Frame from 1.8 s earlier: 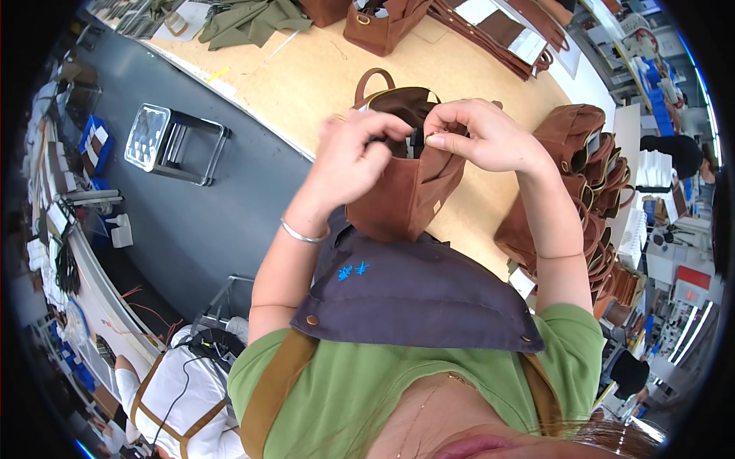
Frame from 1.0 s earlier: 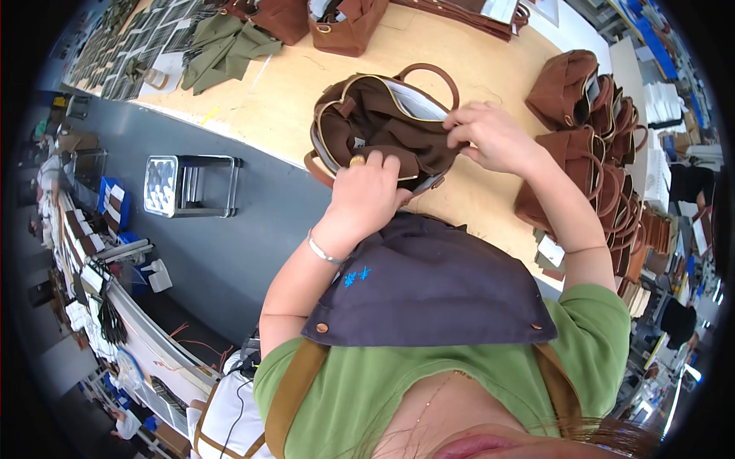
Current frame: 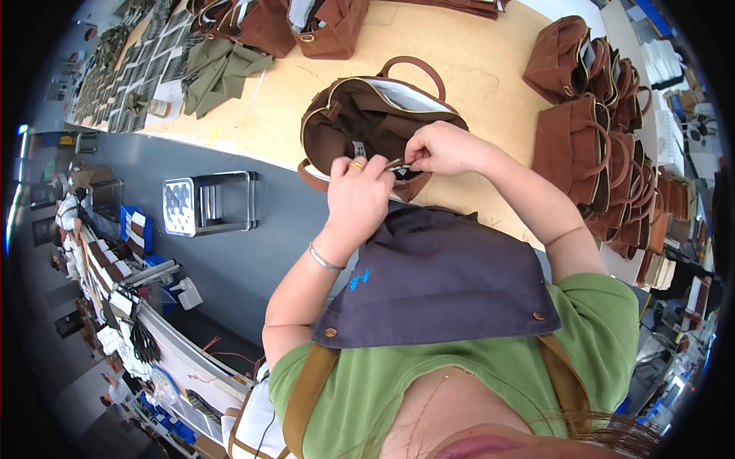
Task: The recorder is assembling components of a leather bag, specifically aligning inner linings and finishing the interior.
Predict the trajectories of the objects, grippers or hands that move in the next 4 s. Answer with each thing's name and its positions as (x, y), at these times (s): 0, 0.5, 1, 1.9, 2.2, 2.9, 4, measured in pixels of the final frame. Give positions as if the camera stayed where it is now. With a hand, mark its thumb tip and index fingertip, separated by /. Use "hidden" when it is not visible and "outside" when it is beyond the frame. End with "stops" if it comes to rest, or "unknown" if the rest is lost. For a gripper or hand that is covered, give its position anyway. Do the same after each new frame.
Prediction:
brown leather zip handbag: (381, 138) (407, 155) stops
left hand: (385, 187)/(388, 181) (381, 163)/(376, 156) (385, 160)/(376, 152) (387, 161)/(378, 153) (387, 161)/(378, 153) (382, 138)/(371, 137) (392, 141)/(375, 138)

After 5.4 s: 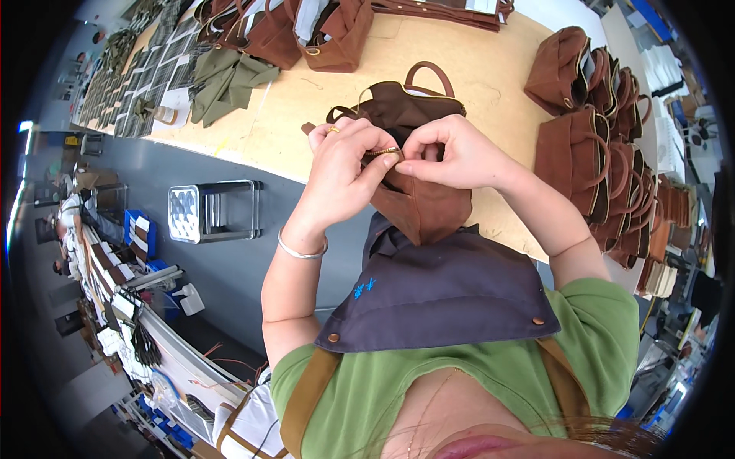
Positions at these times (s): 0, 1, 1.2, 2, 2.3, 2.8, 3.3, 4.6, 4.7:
left hand: (391, 159)/(388, 156) (369, 164)/(365, 161) (384, 176)/(382, 165) (411, 183)/(406, 171) (410, 185)/(404, 179) (411, 182)/(404, 172) (387, 174)/(379, 164) (406, 170)/(400, 166) (404, 170)/(400, 163)
right hand: (401, 172)/(415, 172) (439, 189)/(446, 160) (442, 185)/(442, 167) (431, 168)/(430, 167) (429, 167)/(435, 167) (429, 171)/(428, 168) (450, 160)/(434, 149) (446, 154)/(433, 156) (446, 154)/(433, 156)

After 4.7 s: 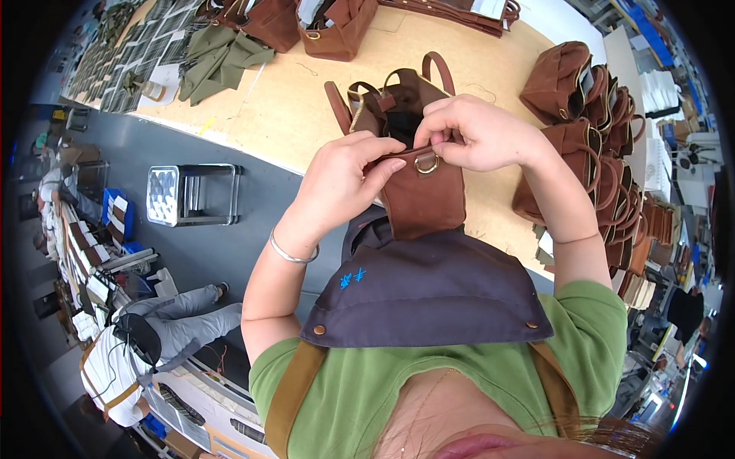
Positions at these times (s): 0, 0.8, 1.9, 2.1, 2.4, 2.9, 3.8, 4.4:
brown leather zip handbag: (413, 158) (421, 128) (533, 171) (511, 163) stops
brown leather handbag with pale lining: (336, 25) (336, 25) (336, 25) (336, 25) (336, 25) (360, 55) (405, 145) (405, 143)
left hand: (400, 163)/(397, 155) (415, 196)/(417, 188) (339, 167)/(332, 147) (330, 167)/(315, 152) (342, 171)/(325, 154) (343, 170)/(325, 153) (351, 152)/(333, 129) (404, 189)/(402, 172)
right hand: (444, 150)/(430, 151) (439, 197)/(441, 187) (551, 162)/(579, 145) (513, 100)/(538, 71) (357, 42)/(346, 9) (387, 92)/(391, 84) (414, 185)/(401, 175) (439, 167)/(436, 153)

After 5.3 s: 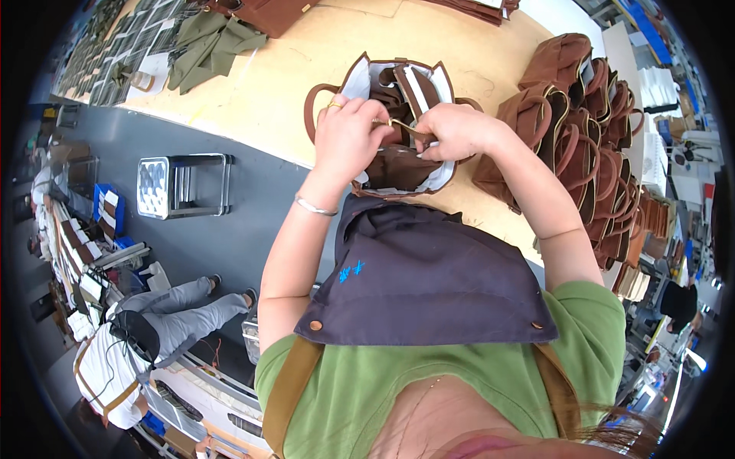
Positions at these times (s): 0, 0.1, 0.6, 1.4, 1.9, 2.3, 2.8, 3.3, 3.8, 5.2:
brown leather handbag with pale lining: (399, 126) (396, 127) (393, 127) (401, 157) (402, 158) (402, 158) (403, 156) (403, 157) (403, 157) (396, 153)
left hand: (383, 127)/(378, 121) (379, 116)/(381, 112) (402, 187)/(404, 183) (406, 157)/(393, 149) (408, 157)/(398, 149) (411, 153)/(401, 151) (411, 154)/(399, 152) (412, 155)/(399, 156) (413, 154)/(398, 156) (401, 133)/(397, 121)
right hand: (429, 158)/(426, 150) (420, 164)/(417, 156) (412, 155)/(408, 144) (424, 132)/(413, 128) (432, 129)/(424, 135) (436, 131)/(425, 137) (445, 127)/(428, 138) (435, 131)/(425, 143) (436, 152)/(427, 147) (422, 145)/(426, 117)

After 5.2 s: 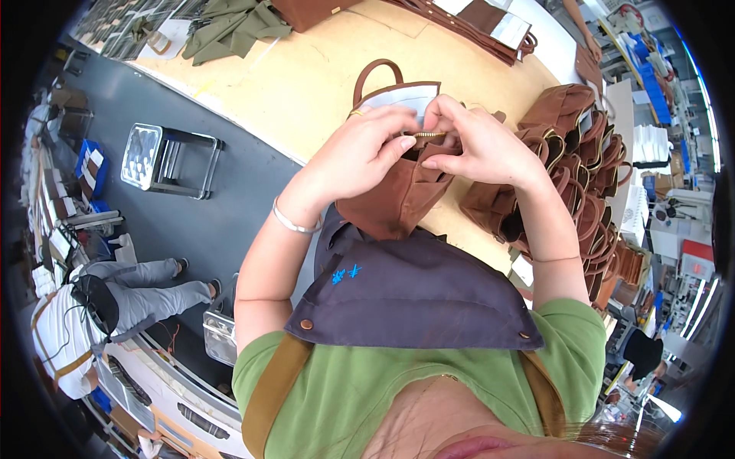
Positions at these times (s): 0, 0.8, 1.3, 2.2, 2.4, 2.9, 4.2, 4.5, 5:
brown leather handbag with pale lining: (404, 164) (407, 163) (408, 162) (413, 163) (400, 160) (380, 126) (392, 125) (403, 148) (413, 158)
left hand: (413, 146)/(411, 134) (417, 141)/(421, 135) (414, 140)/(417, 131) (398, 155)/(407, 147) (342, 127)/(355, 125) (381, 176)/(385, 163) (387, 176)/(387, 166) (382, 174)/(381, 161) (390, 171)/(388, 160)
right hand: (430, 161)/(439, 136) (437, 151)/(445, 144) (440, 147)/(435, 116) (441, 154)/(435, 120) (437, 168)/(424, 132) (441, 157)/(431, 149) (413, 168)/(410, 160) (411, 172)/(403, 162) (418, 154)/(409, 148)

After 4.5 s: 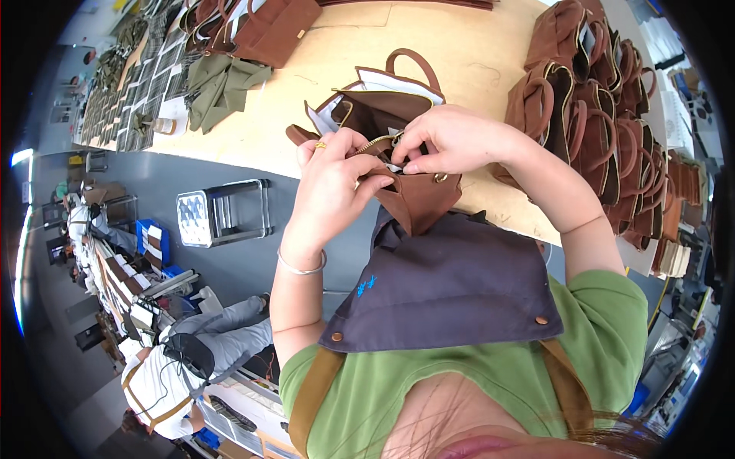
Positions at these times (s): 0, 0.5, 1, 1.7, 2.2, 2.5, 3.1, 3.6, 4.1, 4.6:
left hand: (385, 182)/(378, 171) (387, 179)/(380, 170) (393, 176)/(389, 165) (372, 177)/(363, 164) (377, 180)/(369, 172) (376, 178)/(367, 174) (376, 179)/(371, 173) (377, 179)/(368, 175) (367, 164)/(359, 159) (372, 156)/(365, 156)
right hand: (412, 169)/(403, 161) (412, 150)/(404, 146) (411, 154)/(400, 151) (406, 163)/(399, 158) (407, 165)/(397, 163) (405, 166)/(395, 164) (405, 168)/(394, 168) (405, 172)/(400, 171) (395, 143)/(394, 130) (390, 139)/(387, 138)

